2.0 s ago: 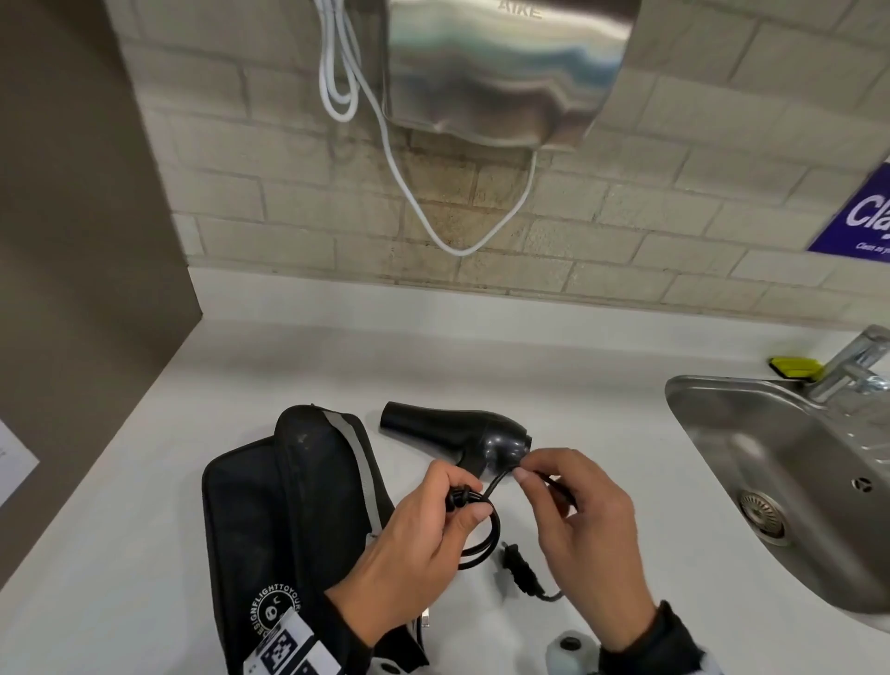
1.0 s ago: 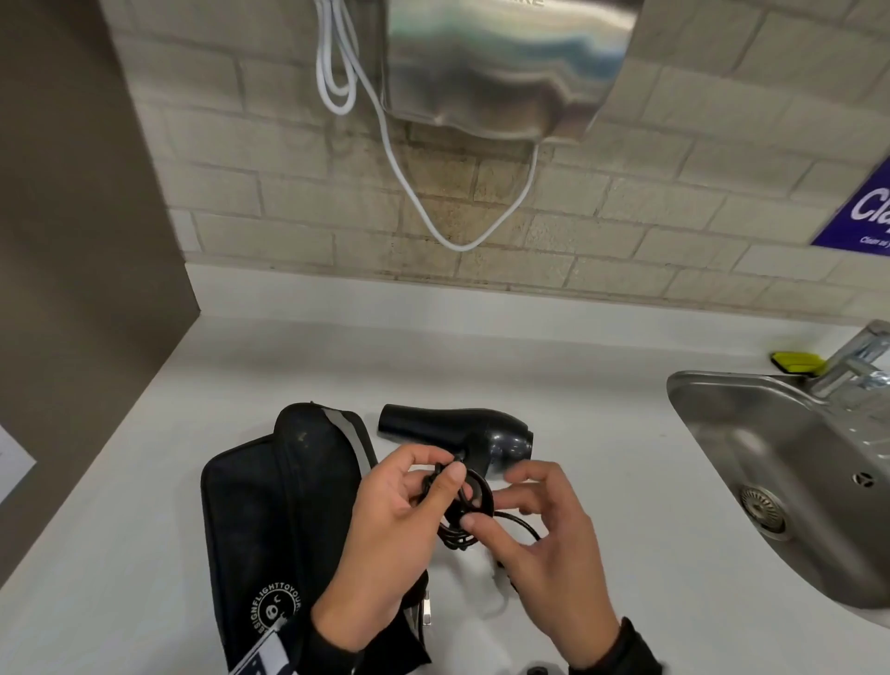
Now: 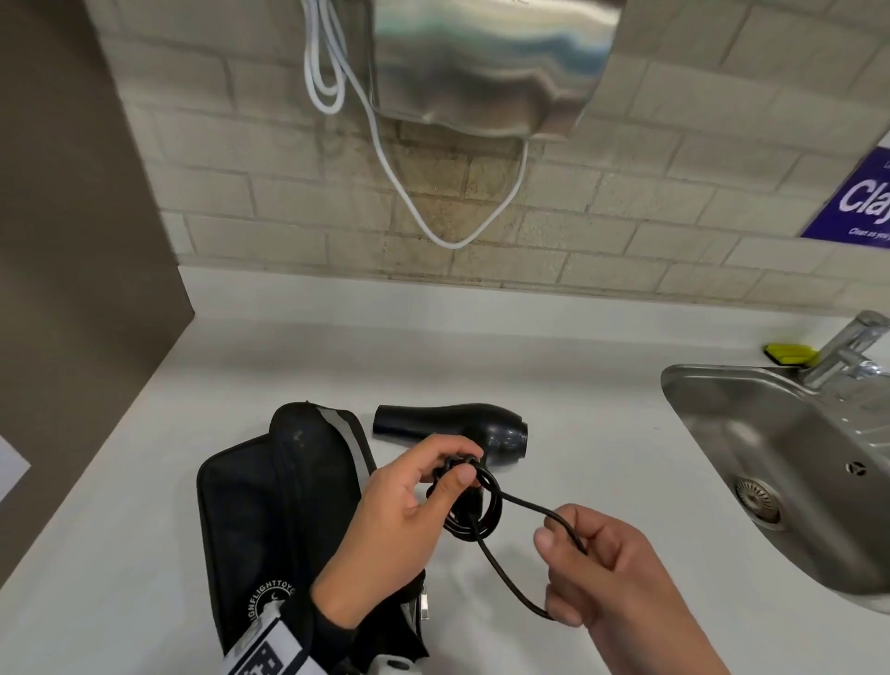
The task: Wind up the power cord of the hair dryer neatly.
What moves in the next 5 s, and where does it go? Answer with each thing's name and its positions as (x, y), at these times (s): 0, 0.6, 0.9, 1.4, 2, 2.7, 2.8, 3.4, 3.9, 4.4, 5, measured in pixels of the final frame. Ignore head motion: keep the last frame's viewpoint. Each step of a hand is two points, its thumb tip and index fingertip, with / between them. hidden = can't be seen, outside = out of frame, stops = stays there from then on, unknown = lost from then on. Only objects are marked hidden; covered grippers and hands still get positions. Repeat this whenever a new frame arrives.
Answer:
black power cord with plug: (470, 501) (479, 503) (463, 496) (468, 517) (459, 508) (447, 511) (447, 511) (453, 510) (466, 522) stops
left hand: (469, 469)/(483, 449) (469, 470)/(483, 451) (451, 460)/(461, 439) (491, 520)/(489, 491) (466, 485)/(462, 474) (454, 470)/(458, 470) (448, 466)/(455, 467) (465, 476)/(464, 450) (483, 500)/(481, 463) (478, 502)/(474, 459) (471, 501)/(478, 468)
right hand: (545, 560)/(563, 565) (551, 521)/(546, 466) (577, 533)/(528, 486) (572, 489)/(559, 505) (503, 510)/(517, 469) (457, 526)/(457, 522) (454, 527)/(460, 515) (463, 512)/(466, 519) (501, 514)/(510, 553) (497, 534)/(510, 568) (502, 543)/(517, 533)

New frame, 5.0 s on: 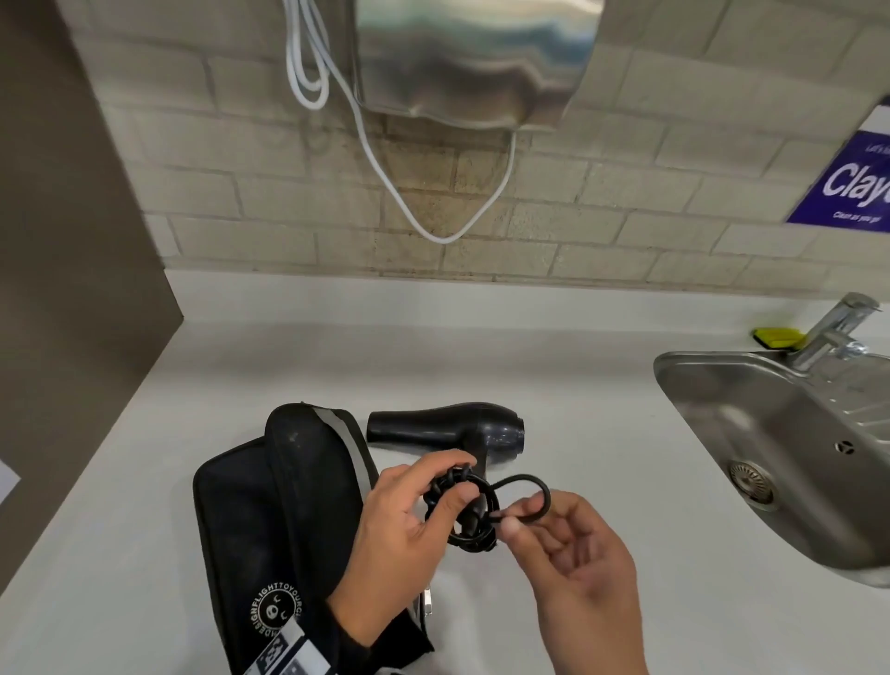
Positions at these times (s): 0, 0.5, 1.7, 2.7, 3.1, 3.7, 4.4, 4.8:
black power cord with plug: (471, 511) (468, 515) (476, 530) (484, 525) (484, 544) (461, 532) (464, 538) (465, 541)
left hand: (472, 495)/(477, 462) (478, 497)/(480, 466) (516, 601)/(488, 491) (498, 528)/(487, 490) (506, 537)/(489, 512) (451, 492)/(456, 497) (461, 500)/(469, 492) (462, 504)/(467, 495)
right hand: (504, 535)/(518, 525) (493, 513)/(490, 515) (543, 507)/(540, 496) (550, 488)/(546, 474) (535, 456)/(530, 451) (542, 519)/(528, 524) (531, 484)/(512, 495) (491, 508)/(470, 516)

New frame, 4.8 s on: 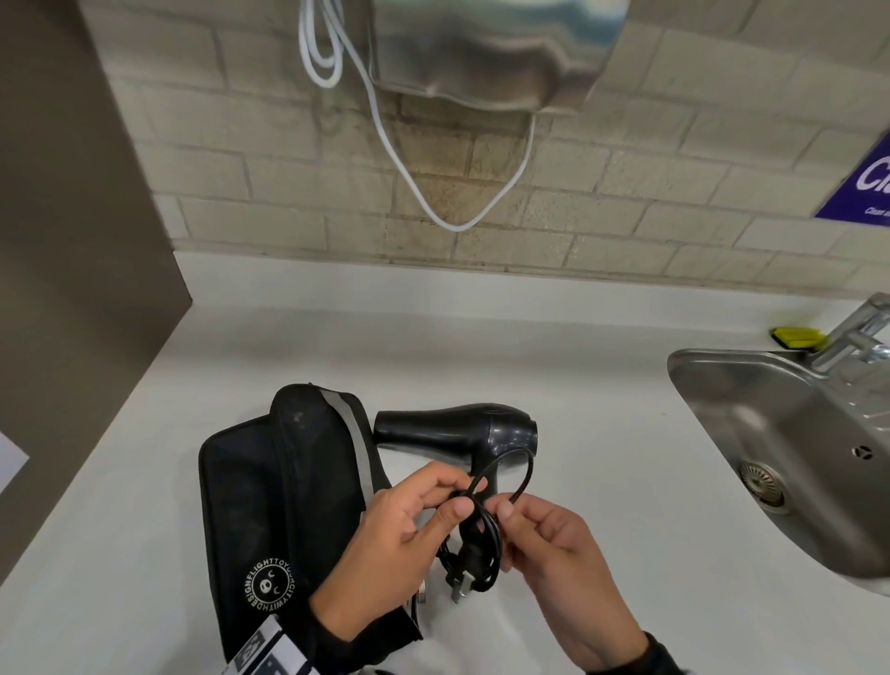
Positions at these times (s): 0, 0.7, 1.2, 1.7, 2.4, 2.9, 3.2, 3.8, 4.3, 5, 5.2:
black power cord with plug: (473, 537) (483, 531) (482, 527) (490, 546) (492, 550) (490, 553) (489, 545) (483, 542) (474, 537) (477, 522) (480, 515)
left hand: (471, 500)/(475, 490) (480, 502)/(477, 492) (478, 493)/(467, 486) (498, 520)/(511, 492) (506, 540)/(492, 531) (501, 539)/(484, 539) (489, 525)/(491, 515) (480, 509)/(496, 489) (475, 502)/(481, 503) (477, 492)/(477, 498) (480, 498)/(489, 486)
right hand: (499, 505)/(478, 511) (460, 571)/(472, 537) (489, 539)/(483, 511) (651, 464)/(609, 448) (648, 451)/(660, 438) (541, 476)/(543, 465) (518, 484)/(502, 480) (500, 504)/(493, 498) (495, 564)/(471, 552) (467, 574)/(459, 531) (477, 548)/(465, 521)

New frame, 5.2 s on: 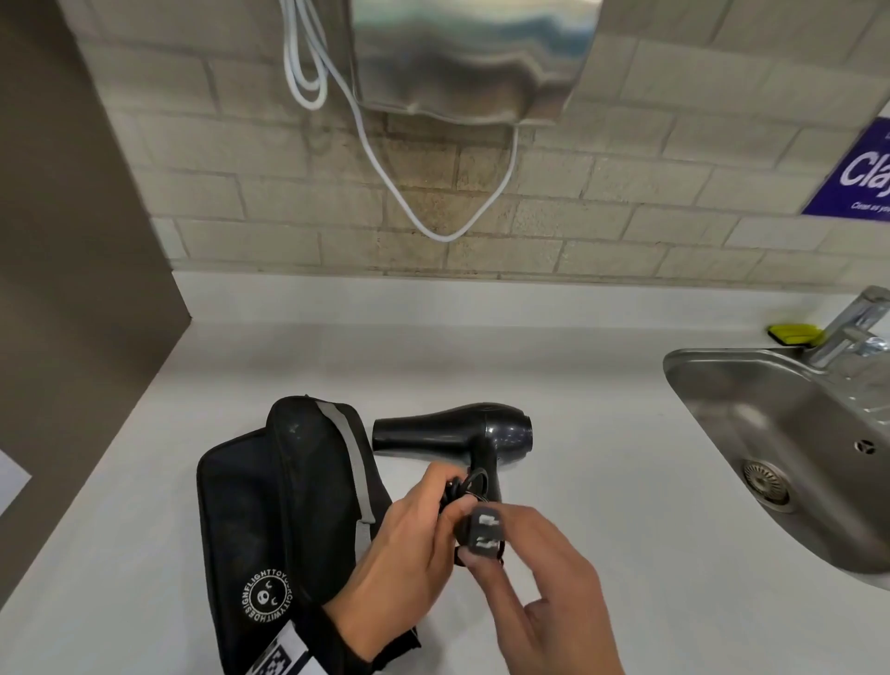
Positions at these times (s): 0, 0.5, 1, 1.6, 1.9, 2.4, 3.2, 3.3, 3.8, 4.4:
black power cord with plug: (470, 518) (477, 536) (481, 568) (484, 561) (479, 565) (469, 567) (453, 529) (453, 532) (455, 534) (466, 536)
left hand: (471, 501)/(480, 490) (488, 529)/(490, 504) (494, 546)/(472, 547) (489, 547)/(473, 539) (484, 542)/(469, 538) (469, 532)/(466, 538) (449, 494)/(452, 494) (453, 499)/(456, 499) (466, 492)/(477, 471) (468, 514)/(465, 515)
right hand: (465, 550)/(453, 524) (549, 503)/(525, 488) (551, 470)/(585, 449) (496, 507)/(486, 502) (489, 521)/(482, 499) (479, 523)/(459, 543) (439, 598)/(468, 513) (438, 595)/(442, 527) (465, 571)/(447, 541) (491, 540)/(480, 512)

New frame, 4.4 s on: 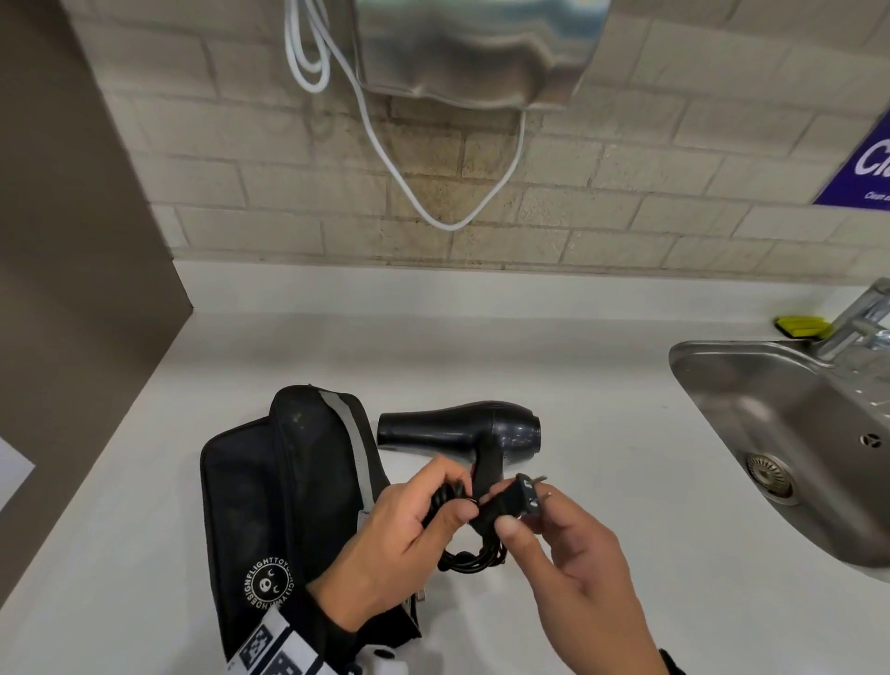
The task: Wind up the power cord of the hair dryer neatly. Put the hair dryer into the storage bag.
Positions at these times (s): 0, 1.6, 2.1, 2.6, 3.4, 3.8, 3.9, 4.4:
black hair dryer: (478, 429) (546, 445) (741, 473) hidden hidden hidden hidden hidden
black power cord with plug: (473, 529) (469, 614) (499, 592) hidden hidden hidden hidden hidden
black storage bag with silver lining: (296, 512) (296, 512) (323, 524) hidden hidden hidden hidden hidden
left hand: (475, 507)/(472, 507) (404, 594)/(449, 538) (325, 495)/(338, 488) unknown
right hand: (498, 533)/(487, 505) (527, 495)/(504, 501) (684, 517)/(644, 479) unknown

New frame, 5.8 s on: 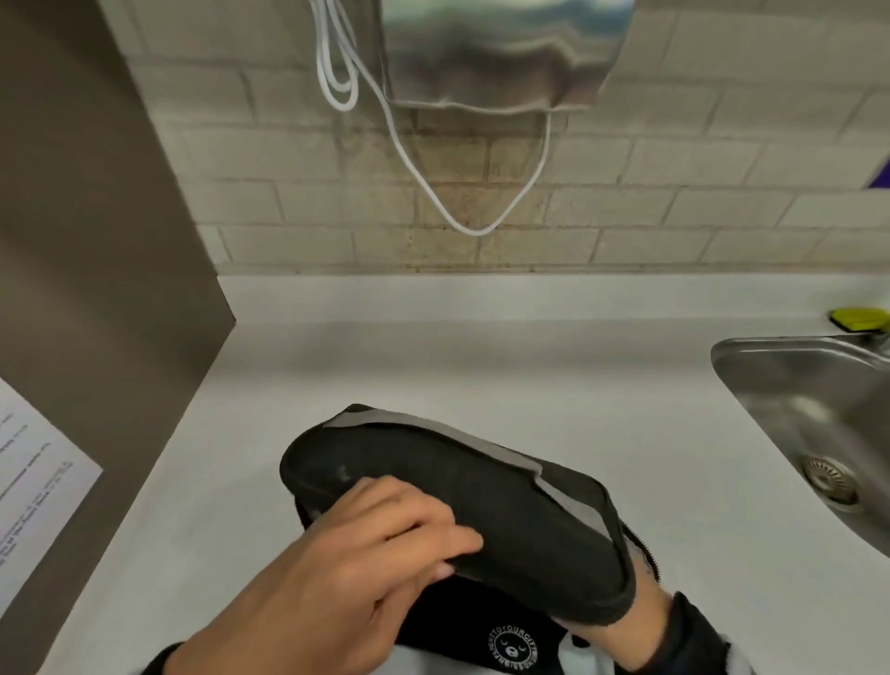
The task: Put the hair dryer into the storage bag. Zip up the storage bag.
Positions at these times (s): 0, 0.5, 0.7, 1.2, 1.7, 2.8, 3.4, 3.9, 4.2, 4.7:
black storage bag with silver lining: (466, 536) (462, 527) (483, 535) (470, 534) hidden (491, 504) (471, 491) (480, 481) (467, 481) (470, 486)
left hand: (447, 558)/(477, 536) (438, 576)/(480, 555) (464, 521)/(487, 500) (481, 664)/(472, 616) unknown

